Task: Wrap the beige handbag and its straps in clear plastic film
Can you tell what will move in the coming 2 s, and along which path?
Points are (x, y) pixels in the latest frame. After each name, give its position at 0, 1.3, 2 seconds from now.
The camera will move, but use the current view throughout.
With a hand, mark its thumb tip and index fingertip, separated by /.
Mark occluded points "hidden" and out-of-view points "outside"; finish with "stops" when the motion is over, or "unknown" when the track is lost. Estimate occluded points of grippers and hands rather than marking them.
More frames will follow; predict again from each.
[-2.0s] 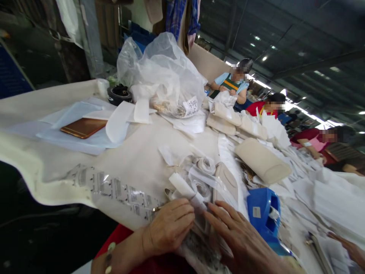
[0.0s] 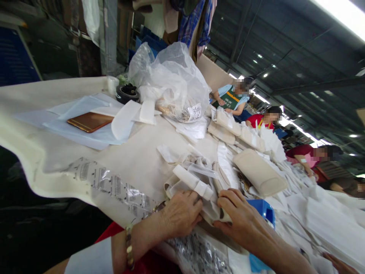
left hand: (201, 216)/(200, 208) (214, 215)/(205, 205) (206, 214)/(201, 206)
right hand: (218, 219)/(216, 210) (226, 204)/(219, 204) (230, 214)/(217, 207)

